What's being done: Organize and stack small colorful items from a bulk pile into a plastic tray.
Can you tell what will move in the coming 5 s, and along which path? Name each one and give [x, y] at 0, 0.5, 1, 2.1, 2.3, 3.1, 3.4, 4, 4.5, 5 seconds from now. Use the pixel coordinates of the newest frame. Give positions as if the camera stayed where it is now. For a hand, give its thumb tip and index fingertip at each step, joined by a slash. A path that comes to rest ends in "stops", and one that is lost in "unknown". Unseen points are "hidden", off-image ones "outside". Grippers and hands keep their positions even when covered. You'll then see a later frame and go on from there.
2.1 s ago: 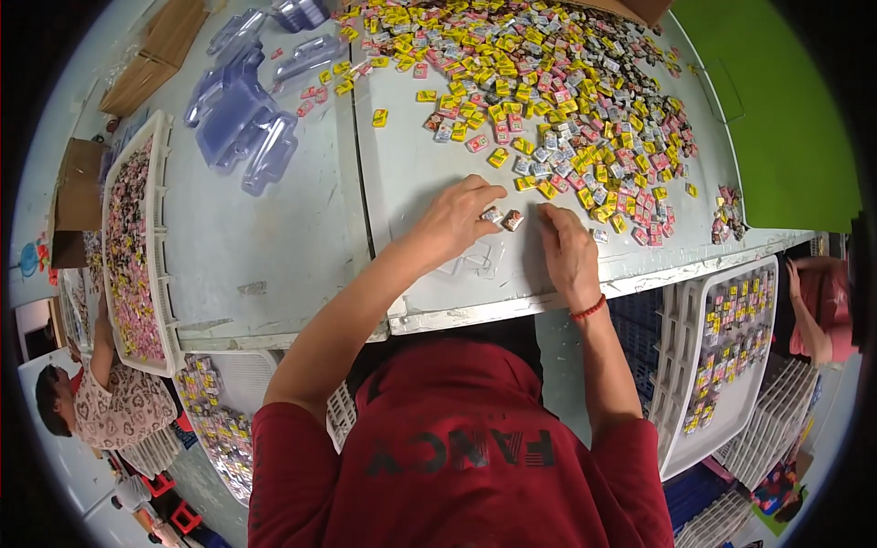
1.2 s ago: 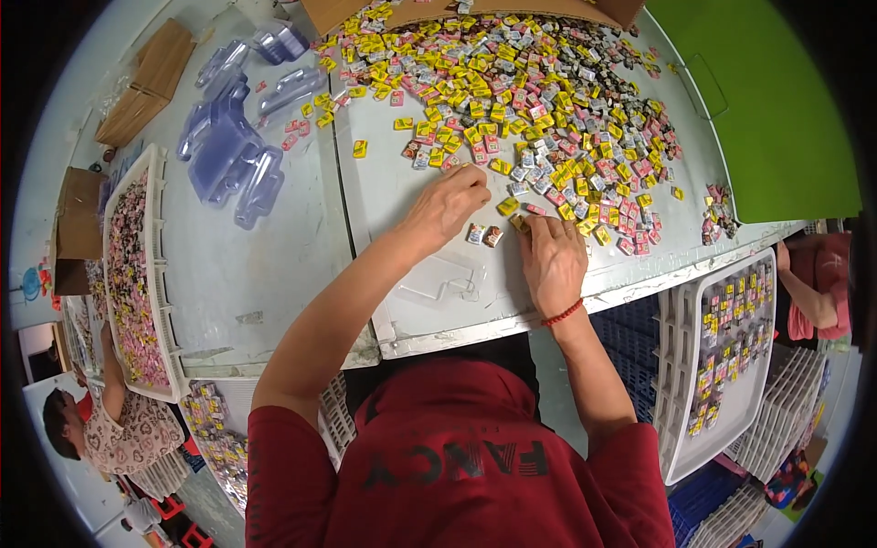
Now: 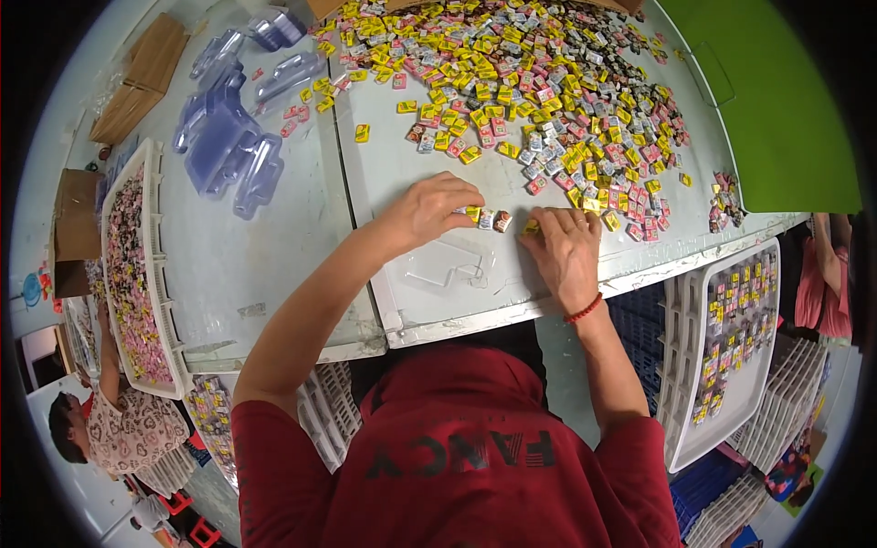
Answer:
clear plastic blister tray: [451, 267] [451, 267] [451, 267] [451, 267] [451, 267] [440, 254] [444, 250] [444, 243] [451, 240] [451, 240]
small white packet: [486, 219] [486, 219] [486, 219] [421, 253] [418, 247] [423, 250] [431, 247] hidden hidden hidden
small brown and white packet: [502, 221] [502, 221] [502, 221] [437, 254] [435, 247] [440, 246] [444, 243] hidden hidden hidden
small yellow packet: [473, 214] [481, 215] [479, 217] [420, 248] [417, 240] [417, 247] [421, 244] hidden hidden hidden
small yellow packet: [532, 226] [521, 227] [521, 227] [462, 245] [449, 249] [455, 244] [457, 241] [446, 237] stops
small pink packet: [536, 185] [536, 182] [541, 242] hidden hidden [467, 240] [468, 231] hidden hidden [456, 231]
left hand: [469, 226]/[477, 205] [476, 233]/[491, 201] [470, 229]/[486, 203] [420, 257]/[431, 235] [417, 249]/[420, 231] [426, 280]/[410, 226] [429, 282]/[414, 224] [442, 256]/[450, 216] [458, 266]/[469, 226] [437, 265]/[441, 225]
right hand: [528, 235]/[534, 213] [538, 189]/[542, 174] [540, 252]/[543, 234] [457, 265]/[451, 240] [453, 259]/[453, 239] [466, 276]/[474, 233] [442, 279]/[471, 231] [444, 277]/[474, 229] [614, 179]/[616, 171] [596, 181]/[605, 173]

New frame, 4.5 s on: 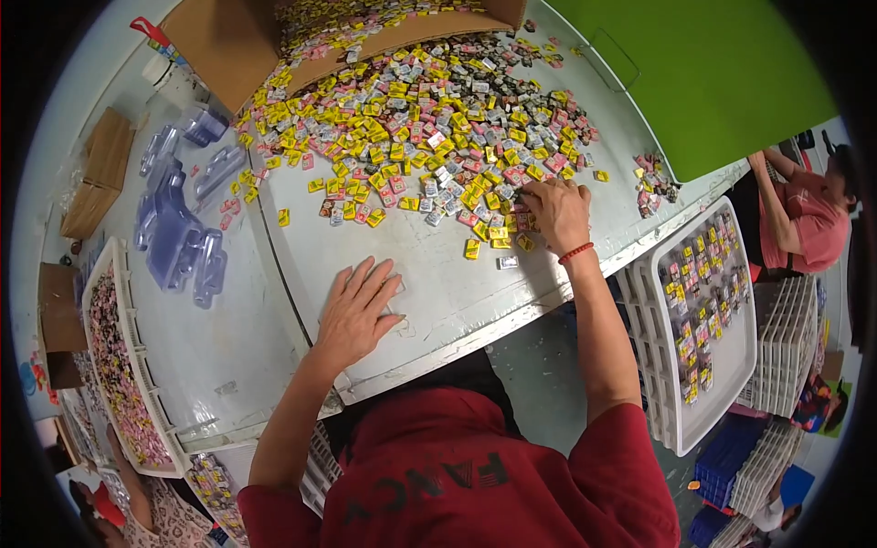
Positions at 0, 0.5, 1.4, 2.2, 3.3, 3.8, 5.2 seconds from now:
clear plastic blister tray: [386, 295] [386, 295] [386, 295] [386, 295] [386, 295] [376, 301] [356, 307]
small black packet: hidden hidden hidden [524, 203] [394, 277] [392, 285] [386, 281]
left hand: [393, 319]/[394, 280] [374, 322]/[367, 285] [383, 314]/[370, 275] [398, 318]/[374, 265] [403, 319]/[379, 269] [385, 302]/[369, 259] [370, 331]/[359, 315]
right hand: [527, 197]/[528, 189] [511, 204]/[520, 193] [517, 210]/[525, 185] [520, 210]/[525, 192] [401, 278]/[393, 263] [404, 270]/[400, 261] [394, 316]/[380, 303]

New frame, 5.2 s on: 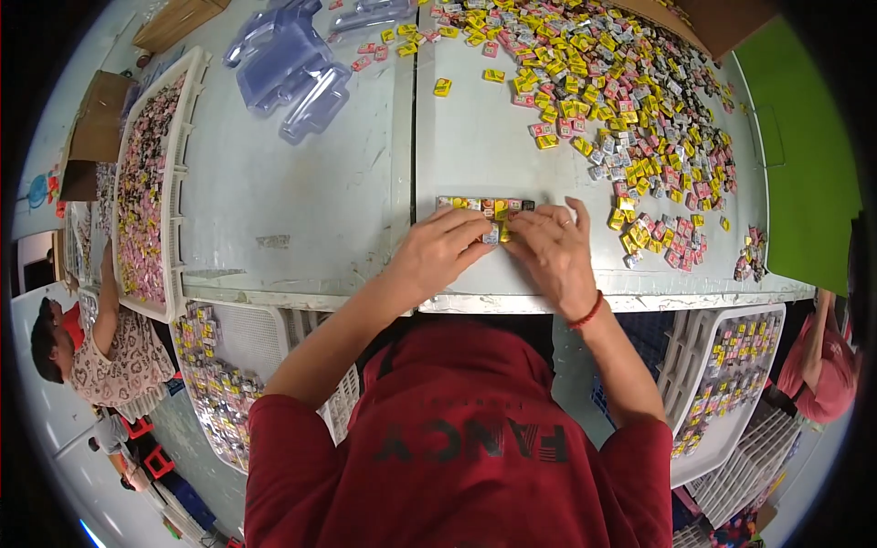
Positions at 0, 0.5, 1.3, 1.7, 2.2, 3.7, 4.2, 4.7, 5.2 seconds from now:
clear plastic blister tray: [486, 215] [492, 212] [489, 212] [489, 212] [487, 211] [254, 200] stops
left hand: [487, 246]/[484, 225] [479, 239]/[483, 224] [470, 237]/[473, 224] [462, 237]/[477, 222] [457, 246]/[475, 229] [283, 184]/[248, 184] [347, 118]/[341, 115] [341, 108]/[340, 108] [324, 90]/[323, 90]
right hand: [513, 243]/[511, 223] [503, 242]/[503, 228] [506, 245]/[505, 231] [499, 240]/[497, 224] [507, 241]/[495, 226] [477, 227]/[481, 192] [476, 226]/[479, 193] [473, 227]/[478, 195] [487, 198]/[503, 164]

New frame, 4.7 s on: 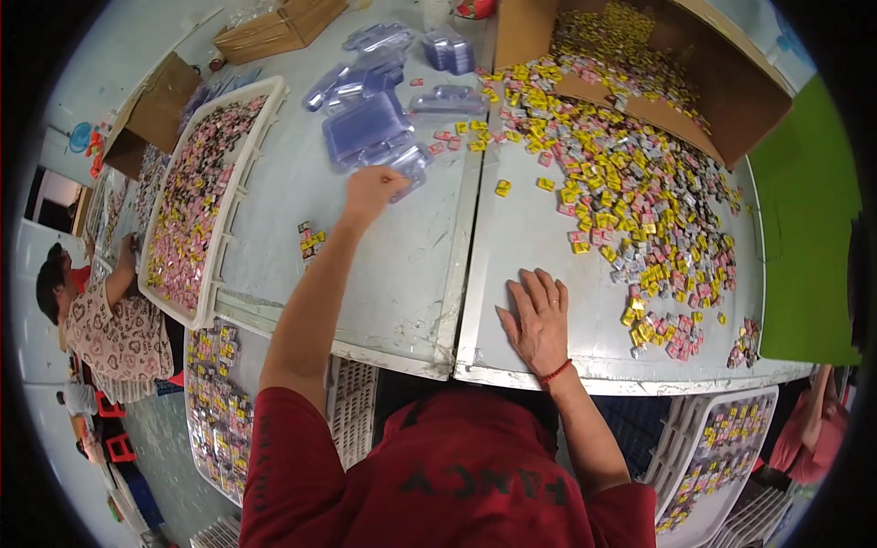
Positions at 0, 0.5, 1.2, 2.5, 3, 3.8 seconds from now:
clear plastic blister tray: [400, 175] [394, 164] [530, 316] stops
pile of small colorful packets: [630, 192] [630, 192] [635, 196] [608, 235] [595, 234] [599, 216]
left hand: [403, 183]/[400, 182] [400, 166]/[398, 166] [562, 277]/[571, 240] [595, 248]/[608, 198] [642, 220]/[628, 152] [568, 126]/[558, 108]
right hand: [506, 311]/[514, 284] [523, 288]/[540, 260] [603, 209]/[616, 189] [708, 174]/[713, 175] [668, 153]/[676, 152] [642, 139]/[653, 118]

